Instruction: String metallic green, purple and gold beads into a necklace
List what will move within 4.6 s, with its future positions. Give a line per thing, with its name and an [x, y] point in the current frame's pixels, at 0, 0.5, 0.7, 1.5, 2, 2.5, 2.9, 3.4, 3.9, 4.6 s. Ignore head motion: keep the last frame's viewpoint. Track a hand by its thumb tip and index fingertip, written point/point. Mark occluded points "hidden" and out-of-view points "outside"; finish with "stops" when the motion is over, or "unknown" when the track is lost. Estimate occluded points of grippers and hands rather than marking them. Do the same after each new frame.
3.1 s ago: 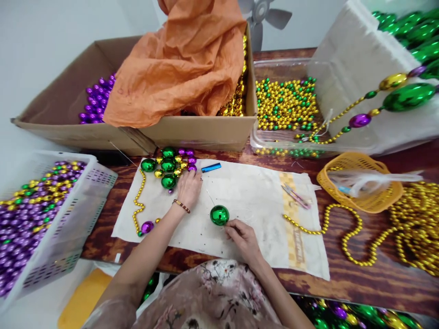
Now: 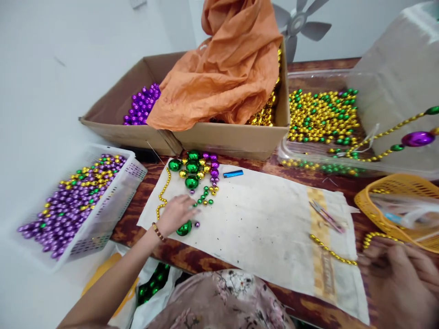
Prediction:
long beading needle: [334, 207] [335, 209] [325, 210] [236, 212] [230, 215] [230, 215] [233, 213] [247, 200] [242, 204] [231, 209]
medium gold bead: hidden hidden hidden [220, 187] [221, 186] [220, 187] [228, 193] [248, 211] [245, 216] [240, 221]
left hand: [198, 208]/[196, 206] [184, 177]/[184, 170] [185, 169]/[179, 166] [221, 195]/[218, 179] [221, 189]/[218, 180] [219, 189]/[217, 181] [228, 195]/[225, 188] [216, 195]/[218, 192] [211, 201]/[211, 200] [220, 191]/[222, 186]
right hand: [386, 243]/[386, 243] [314, 231]/[310, 226] [306, 229]/[302, 225] [245, 234]/[238, 232] [241, 237]/[234, 237] [240, 235]/[234, 235] [239, 230]/[232, 231] [249, 225]/[244, 224] [247, 228]/[244, 230] [250, 233]/[243, 232]

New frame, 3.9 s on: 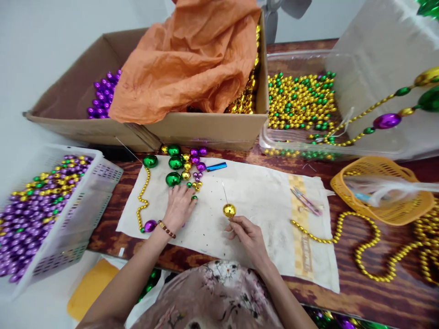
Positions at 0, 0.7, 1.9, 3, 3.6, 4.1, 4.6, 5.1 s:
long beading needle: [226, 198] [215, 205] [225, 198] [218, 198] [214, 199] [213, 200] [216, 198] [215, 197]
medium gold bead: [229, 210] [225, 216] [231, 214] [227, 216] [221, 215] [222, 216] [221, 211] [218, 208]
small green bead: hidden [202, 190] [228, 204] [223, 208] [218, 207] [217, 208] [217, 202] [215, 199]
medium purple bead: [201, 166] [201, 166] [203, 164] [206, 177] [204, 178] [203, 178] [209, 183] [210, 188]
left hand: [195, 198]/[196, 196] [200, 189]/[203, 182] [205, 168]/[205, 163] [208, 181]/[205, 170] [202, 178]/[200, 170] [199, 177]/[198, 169] [207, 185]/[205, 175] [208, 188]/[206, 178]
right hand: [232, 222]/[229, 224] [234, 228]/[227, 227] [234, 224]/[231, 226] [232, 225]/[228, 229] [227, 225]/[223, 229] [227, 226]/[223, 230] [225, 221]/[222, 225] [224, 220]/[219, 222]

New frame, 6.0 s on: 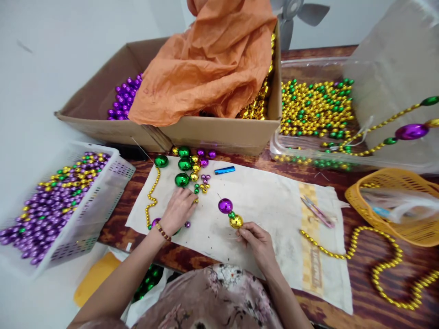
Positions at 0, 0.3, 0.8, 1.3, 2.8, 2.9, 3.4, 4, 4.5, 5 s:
long beading needle: [227, 209] [225, 211] [224, 213] [223, 212] [264, 206] [270, 199] [273, 198] [401, 249] [344, 218] [287, 211]
medium gold bead: [236, 221] [235, 223] [235, 225] [233, 224] [225, 234] [225, 235] hidden hidden [187, 242] [187, 242]
small green bead: [232, 215] [229, 215] [228, 217] [226, 215] hidden hidden hidden hidden [194, 233] [194, 233]
medium purple bead: [225, 206] [222, 206] [219, 207] [218, 205] [241, 226] [241, 228] [226, 232] [212, 233] [203, 234] [203, 234]
small gold bead: hidden [197, 198] [204, 190] [211, 193] [251, 219] [249, 221] [237, 228] [223, 233] [215, 236] [215, 236]
large green bead: [182, 180] [182, 180] [182, 180] [182, 180] [182, 180] [182, 180] [182, 180] [182, 180] [182, 180] [195, 189]
left hand: [195, 202]/[197, 202] [198, 199]/[200, 201] [204, 190]/[208, 186] [211, 193]/[212, 187] [258, 219]/[253, 224] [259, 220]/[254, 225] [245, 227]/[241, 231] [214, 239]/[215, 240] [185, 178]/[175, 170] [198, 197]/[197, 179]
right hand: [240, 229]/[240, 233] [238, 230]/[238, 235] [241, 234]/[240, 239] [238, 233]/[237, 238] [266, 209]/[266, 208] [261, 210]/[264, 207] [264, 211]/[260, 217] [397, 238]/[402, 248] [326, 231]/[328, 227] [280, 224]/[277, 220]

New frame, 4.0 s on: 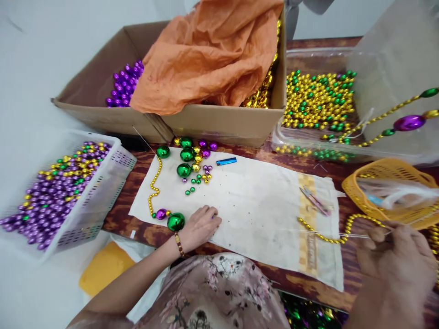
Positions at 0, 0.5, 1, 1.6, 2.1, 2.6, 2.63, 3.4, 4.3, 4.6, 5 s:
long beading needle: [392, 230] [341, 204] [288, 198] [256, 176] [240, 192] [228, 198] [228, 198] [231, 196] [229, 198] [232, 198] [235, 197]
medium purple bead: [215, 219] [206, 220] stops
small gold bead: [226, 219] [217, 222] stops
large green bead: [184, 170] [184, 170] [199, 178] [236, 191] [223, 174] [220, 166] [220, 166] [229, 179] [224, 179] [228, 182] [231, 184]
left hand: [217, 226]/[217, 227] [188, 168]/[177, 160] [202, 185]/[201, 167] [242, 200]/[237, 178] [226, 178]/[224, 162] [219, 166]/[219, 152] [219, 166]/[219, 152] [229, 182]/[230, 165] [222, 180]/[222, 165] [225, 184]/[225, 168] [230, 185]/[227, 169]
right hand: [389, 220]/[394, 229] [324, 215]/[325, 213] [281, 210]/[278, 207] [250, 199]/[245, 195] [245, 212]/[241, 212] [236, 216]/[233, 219] [236, 216]/[233, 218] [235, 211]/[231, 213] [235, 212]/[231, 216] [236, 210]/[232, 213] [238, 208]/[235, 205]

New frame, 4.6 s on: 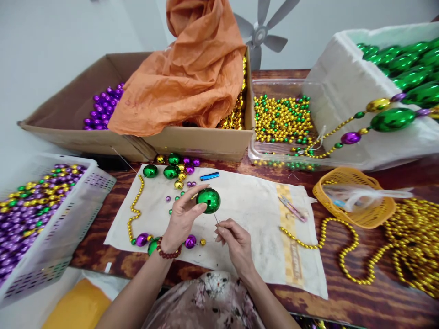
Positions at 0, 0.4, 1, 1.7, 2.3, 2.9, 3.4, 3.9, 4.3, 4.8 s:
long beading needle: [215, 215] [218, 213] [218, 209] [211, 214] [213, 216] [215, 219] [219, 214] [228, 221] [249, 206] hidden
large green bead: [209, 200] [212, 202] [222, 218] [217, 223] [221, 225] [223, 228] [226, 227] [234, 245] [244, 244] [232, 234]
small purple bead: hidden hidden hidden [178, 191] [197, 198] [199, 201] [220, 215] [235, 230] [246, 236] [246, 232]
left hand: [205, 203]/[205, 187] [211, 203]/[208, 187] [186, 200]/[190, 197] [177, 192]/[178, 191] [197, 194]/[200, 194] [200, 195]/[205, 198] [220, 209]/[219, 213] [236, 222]/[241, 225] [185, 187]/[186, 187] [180, 187]/[177, 183]
right hand: [220, 228]/[216, 231] [221, 226]/[218, 222] [228, 229]/[228, 236] [224, 233]/[224, 239] [231, 238]/[230, 244] [234, 240]/[233, 245] [234, 237]/[234, 243] [240, 237]/[233, 226] [250, 226]/[245, 231] [302, 246]/[291, 239]

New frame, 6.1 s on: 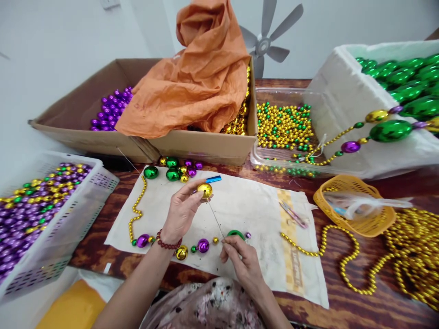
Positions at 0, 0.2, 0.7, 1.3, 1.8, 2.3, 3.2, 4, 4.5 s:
long beading needle: [216, 220] [219, 222] [230, 206] [214, 216] [207, 216] [213, 214] [225, 202] [212, 208] [218, 213]
medium gold bead: [204, 191] [211, 197] [232, 219] [219, 225] [216, 227] [220, 226] [232, 221] [221, 227] [222, 223]
small green bead: hidden hidden [186, 201] [185, 194] [192, 194] [210, 210] [228, 211] [216, 217] [217, 212]
medium purple bead: [191, 172] [191, 172] [191, 172] [191, 172] [191, 172] [191, 172] [203, 180] [200, 183] [211, 197]
left hand: [204, 192]/[205, 182] [210, 200]/[209, 188] [191, 204]/[194, 200] [186, 196]/[186, 194] [192, 193]/[196, 190] [202, 202]/[206, 195] [205, 185]/[203, 173] [198, 185]/[198, 173] [210, 201]/[209, 187]
right hand: [226, 243]/[222, 248] [226, 242]/[222, 247] [233, 234]/[229, 236] [225, 238]/[220, 241] [226, 241]/[219, 241] [227, 238]/[221, 241] [236, 233]/[231, 236] [228, 240]/[222, 241] [225, 235]/[221, 237]

